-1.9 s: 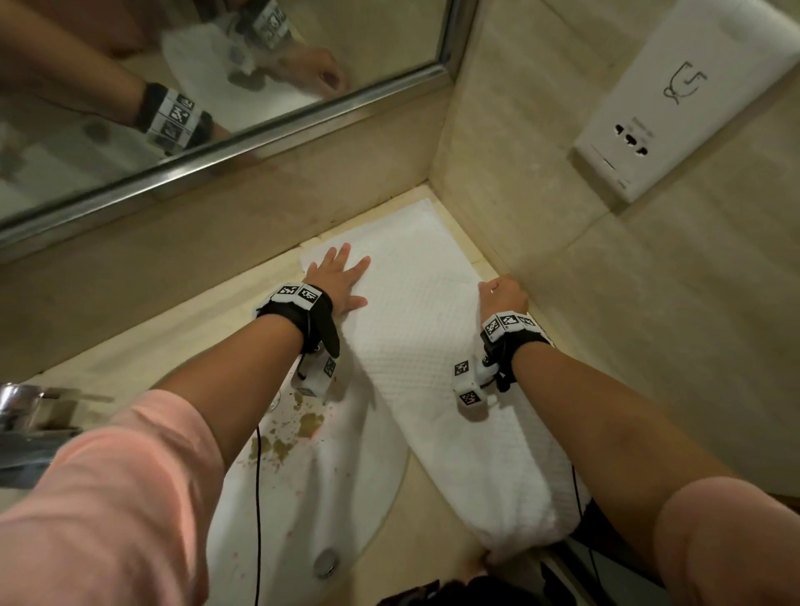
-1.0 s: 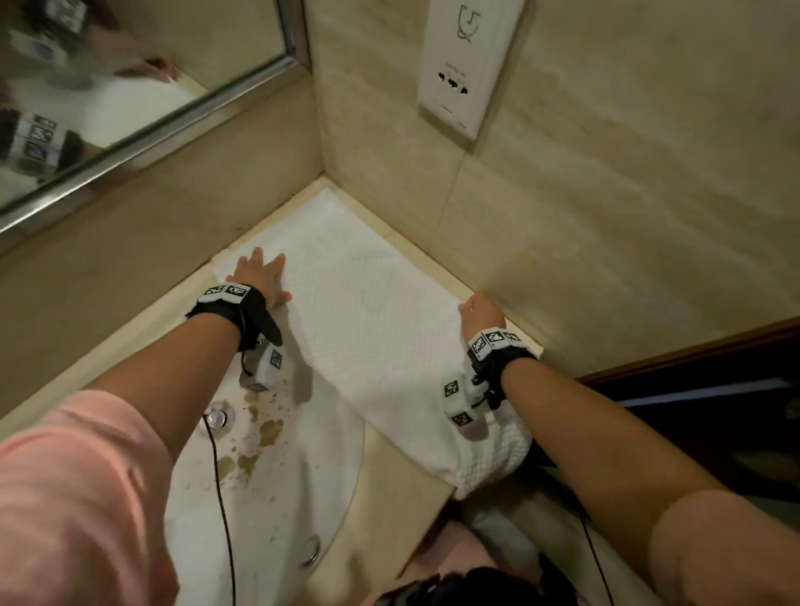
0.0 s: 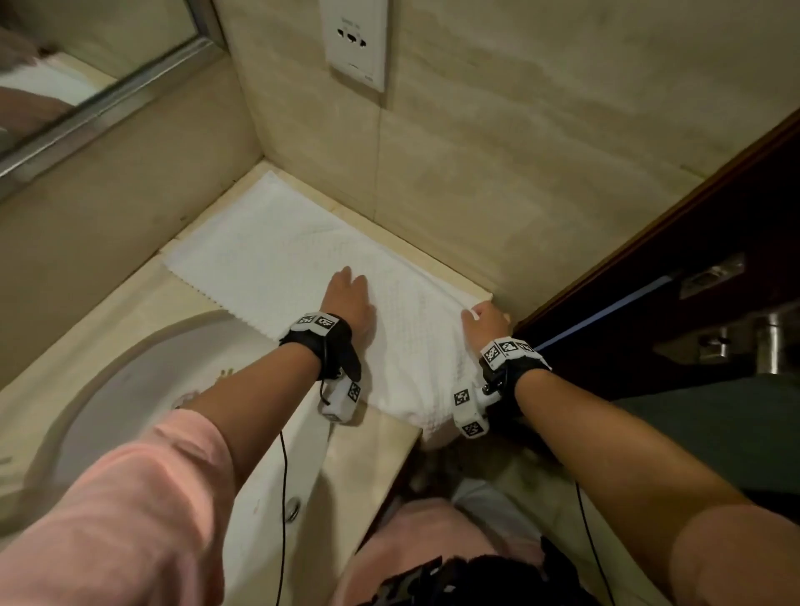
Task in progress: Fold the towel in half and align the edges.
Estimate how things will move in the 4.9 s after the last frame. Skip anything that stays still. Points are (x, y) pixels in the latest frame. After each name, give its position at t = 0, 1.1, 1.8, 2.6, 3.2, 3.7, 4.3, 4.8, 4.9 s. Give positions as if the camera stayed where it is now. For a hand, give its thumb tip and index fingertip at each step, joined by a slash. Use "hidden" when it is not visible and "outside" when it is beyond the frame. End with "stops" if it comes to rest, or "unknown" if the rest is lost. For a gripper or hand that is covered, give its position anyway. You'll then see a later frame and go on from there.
white textured towel: (356, 306) (360, 298) (359, 296) (361, 297) (375, 321) (387, 322) (379, 333) stops
left hand: (367, 300)/(358, 282) (437, 305)/(374, 279) (468, 315)/(448, 284) (440, 308)/(434, 295) (364, 384)/(357, 383) (368, 378)/(361, 394) (372, 401)/(365, 429) (424, 465)/(413, 487) (428, 468)/(411, 476)
right hand: (468, 312)/(471, 316) (475, 311)/(484, 325) (488, 306)/(484, 313) (473, 317)/(477, 320) (476, 321)/(482, 328) (492, 323)/(495, 326) (480, 365)/(477, 355) (483, 376)/(487, 365) (489, 372)/(493, 368)

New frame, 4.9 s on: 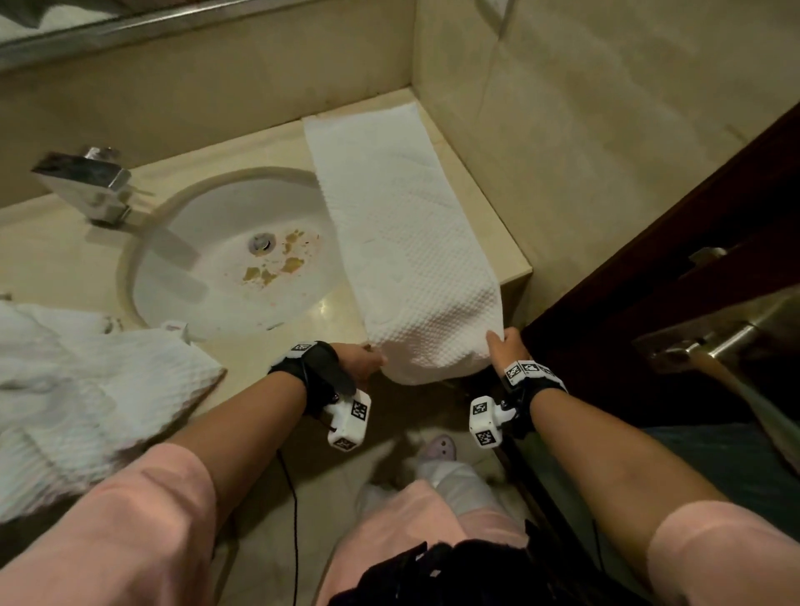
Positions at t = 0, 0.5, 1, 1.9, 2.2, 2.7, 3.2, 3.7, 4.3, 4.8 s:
white textured towel: (408, 245) (409, 256) (414, 277) (428, 295) (427, 292) (418, 286) (415, 278) (405, 253) (396, 248) (396, 234)
left hand: (385, 361)/(373, 368) (418, 366)/(407, 359) (420, 356)/(428, 365) (395, 374)/(416, 381) (408, 396)/(415, 401) (380, 370)/(375, 386) (382, 381)/(392, 397) (373, 367)/(370, 374) (335, 288)/(337, 292) (340, 243)/(338, 251)
right hand: (488, 331)/(498, 337) (518, 332)/(529, 332) (492, 355)/(490, 366) (507, 384)/(498, 385) (513, 376)/(499, 382) (507, 382)/(497, 389) (497, 384)/(492, 384) (469, 327)/(470, 332) (468, 261)/(483, 266) (458, 205)/(462, 212)

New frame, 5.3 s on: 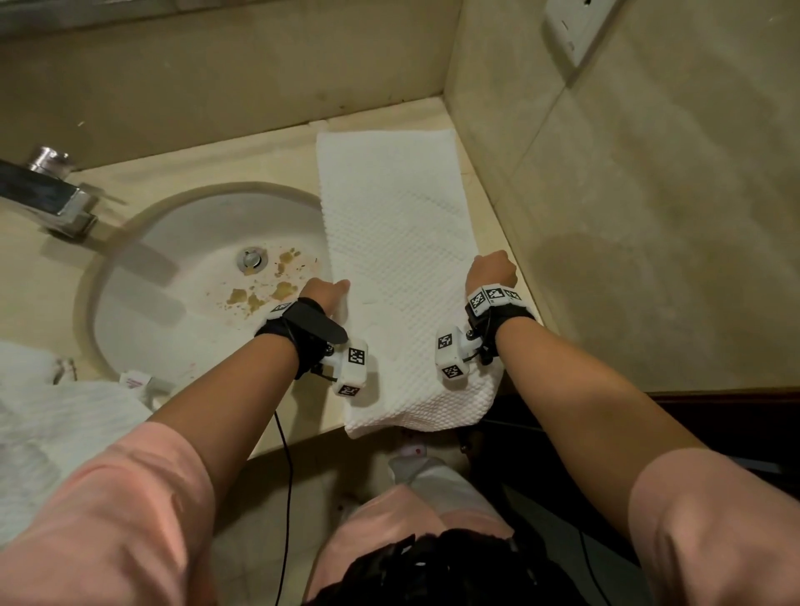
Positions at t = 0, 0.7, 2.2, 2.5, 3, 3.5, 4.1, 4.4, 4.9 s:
white textured towel: (404, 282) (403, 302) (409, 302) (411, 309) (415, 336) (411, 364) (422, 412) (431, 422) (434, 424)
left hand: (348, 281)/(333, 297) (350, 333)/(334, 316) (349, 459)/(354, 470) (367, 455)/(360, 432) (389, 457)/(387, 437) (405, 513)/(409, 477) (380, 510)/(393, 490) (389, 527)/(402, 515) (388, 527)/(383, 526)
right hand: (484, 259)/(496, 263) (493, 347)/(496, 360) (478, 410)/(484, 412) (487, 422)/(488, 422) (509, 428)/(506, 423) (517, 441)/(498, 449) (504, 517)/(480, 513) (515, 527)/(492, 521) (529, 549)/(513, 548)

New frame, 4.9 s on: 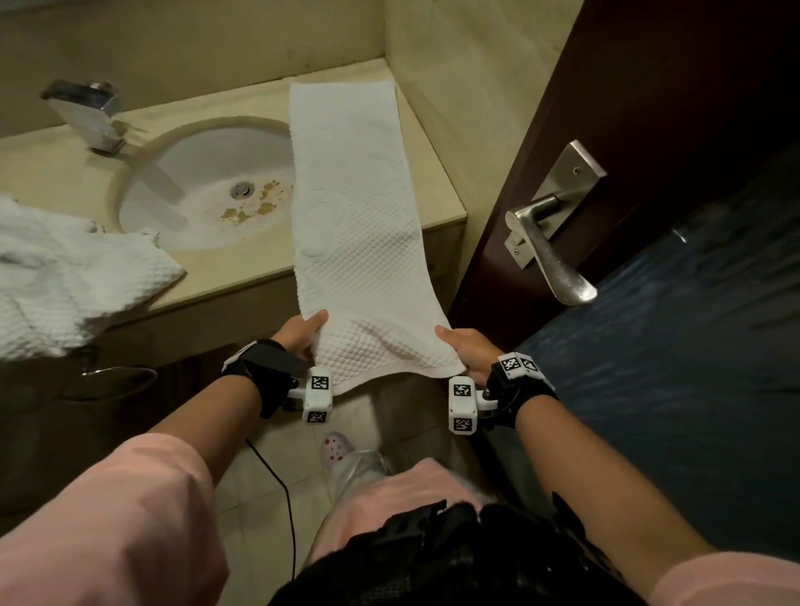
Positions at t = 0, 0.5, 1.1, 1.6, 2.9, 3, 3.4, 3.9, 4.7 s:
white textured towel: (359, 232) (361, 242) (358, 241) (357, 245) (357, 228) (357, 228) (359, 232) (361, 235) (366, 182)
left hand: (328, 313)/(329, 330) (317, 344)/(327, 380) (315, 365)/(318, 358) (326, 390)/(320, 368) (410, 313)/(409, 317) (426, 332)/(422, 334) (428, 355)/(436, 348) (395, 299)/(414, 292) (430, 255)/(439, 256)
right hand: (437, 330)/(431, 343) (441, 343)/(441, 363) (443, 348)/(448, 347) (437, 352)/(441, 346) (419, 343)/(425, 330) (423, 349)/(429, 333) (433, 336)/(424, 338) (445, 353)/(447, 352) (456, 343)/(471, 366)

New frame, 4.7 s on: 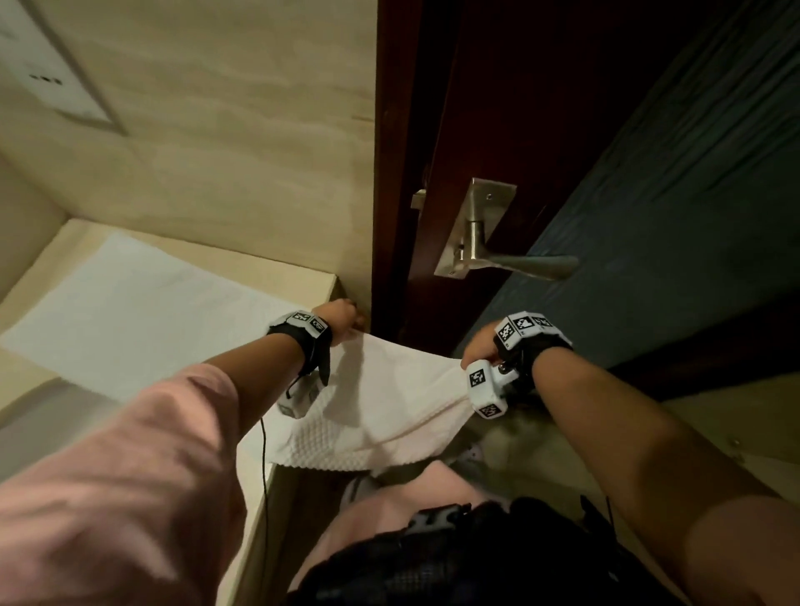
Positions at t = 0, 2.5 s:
left hand: (355, 331)/(357, 324) (217, 273)/(215, 272)
right hand: (459, 366)/(476, 366) (402, 332)/(417, 320)

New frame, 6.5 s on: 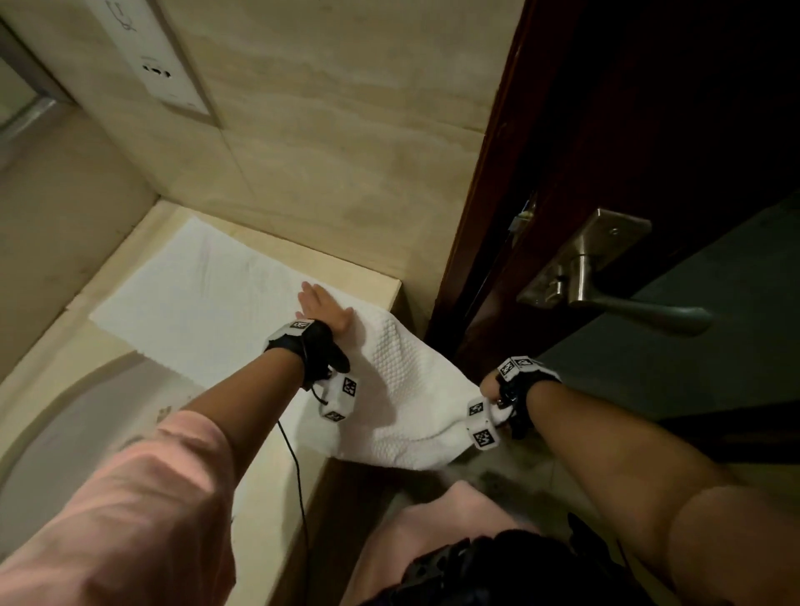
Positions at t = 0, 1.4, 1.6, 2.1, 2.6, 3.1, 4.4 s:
white textured towel: (285, 340) (382, 417) (385, 443) (389, 433) (414, 422) (424, 435) (391, 432)
left hand: (345, 307)/(310, 287) (405, 508)/(395, 505) (410, 534)/(409, 532) (444, 505)/(471, 498) (492, 513)/(507, 508) (480, 568)/(477, 560) (438, 565)/(431, 566)
right hand: (485, 396)/(488, 398) (527, 441)/(531, 410) (537, 448)/(531, 426) (537, 449)/(480, 399) (545, 422)/(508, 395) (559, 415)/(560, 423) (521, 425)/(513, 414)

